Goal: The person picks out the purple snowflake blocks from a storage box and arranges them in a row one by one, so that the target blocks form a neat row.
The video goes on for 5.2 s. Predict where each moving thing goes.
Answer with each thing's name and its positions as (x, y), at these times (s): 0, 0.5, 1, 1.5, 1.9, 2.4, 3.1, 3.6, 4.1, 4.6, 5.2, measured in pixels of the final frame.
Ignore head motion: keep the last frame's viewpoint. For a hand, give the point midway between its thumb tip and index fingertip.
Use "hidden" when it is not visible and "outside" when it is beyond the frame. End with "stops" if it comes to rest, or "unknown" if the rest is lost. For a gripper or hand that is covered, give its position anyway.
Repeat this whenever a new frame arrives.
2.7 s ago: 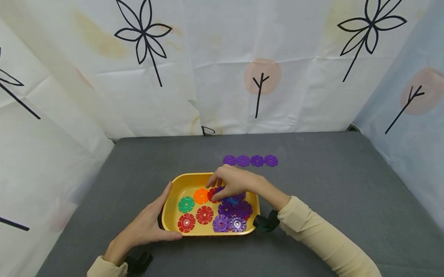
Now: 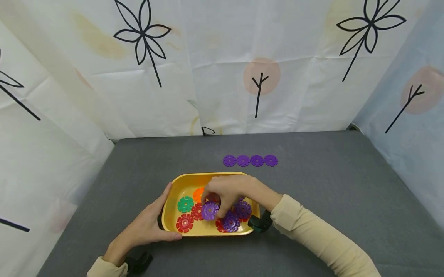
purple snowflake block: (210, 211) (221, 181) (253, 161) (279, 157) (287, 161) (284, 160) stops
right hand: (208, 213) (219, 185) (251, 163) (279, 159) (286, 162) (282, 161) (277, 160) (243, 159) (214, 183) (214, 197) (216, 201)

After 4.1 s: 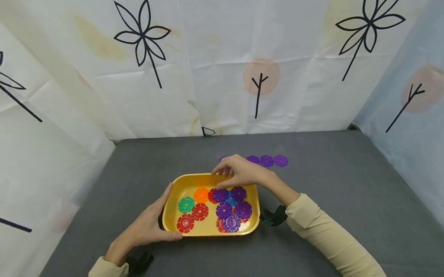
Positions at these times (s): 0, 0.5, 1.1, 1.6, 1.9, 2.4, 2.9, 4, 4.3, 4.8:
purple snowflake block: (221, 195) (220, 194) (219, 197) (219, 199) (217, 203) (211, 199) (214, 189) (269, 157) (287, 156) (297, 158)
right hand: (214, 183) (214, 197) (216, 201) (215, 204) (214, 206) (208, 203) (210, 194) (266, 158) (284, 157) (294, 159)

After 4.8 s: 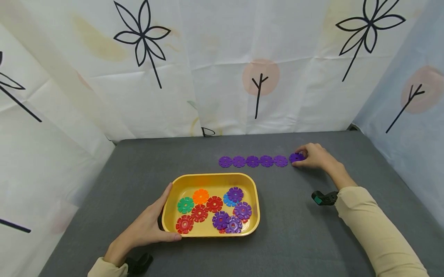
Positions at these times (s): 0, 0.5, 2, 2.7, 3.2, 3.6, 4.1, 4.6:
right hand: (294, 159) (293, 161) (268, 156) (221, 176) (207, 198) (213, 219) (216, 224) (220, 228)

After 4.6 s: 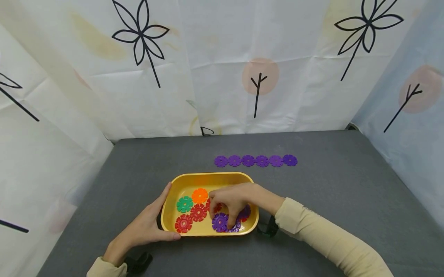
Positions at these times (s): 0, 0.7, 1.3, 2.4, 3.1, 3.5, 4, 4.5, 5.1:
purple snowflake block: (220, 222) (216, 219) (213, 224) (219, 223) (223, 199) (244, 177) (280, 158) (306, 158) (304, 160)
right hand: (219, 227) (217, 223) (208, 230) (216, 230) (218, 205) (239, 182) (276, 160) (302, 159) (301, 160)

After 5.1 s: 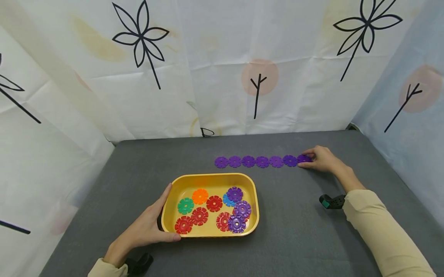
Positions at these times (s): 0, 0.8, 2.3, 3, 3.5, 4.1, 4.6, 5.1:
purple snowflake block: (237, 224) (237, 224) (239, 226) (236, 227) (230, 220) (226, 219) (241, 181) (285, 155)
right hand: (301, 160) (274, 153) (227, 223) (235, 232) (225, 224) (225, 223) (240, 184) (283, 156)

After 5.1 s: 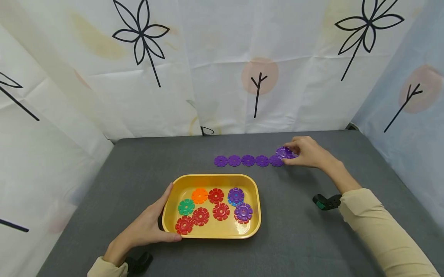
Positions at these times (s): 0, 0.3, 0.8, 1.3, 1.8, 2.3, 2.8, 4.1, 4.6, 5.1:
purple snowflake block: (285, 154) (304, 152) (321, 158) stops
purple snowflake block: (236, 195) (236, 195) (236, 195) (236, 195) (236, 195) (236, 195) (235, 197) (228, 203) (226, 203) (234, 187)
right hand: (283, 155) (303, 154) (321, 158) (318, 159) (277, 158) (240, 191) (230, 210) (223, 208) (220, 207) (228, 190)

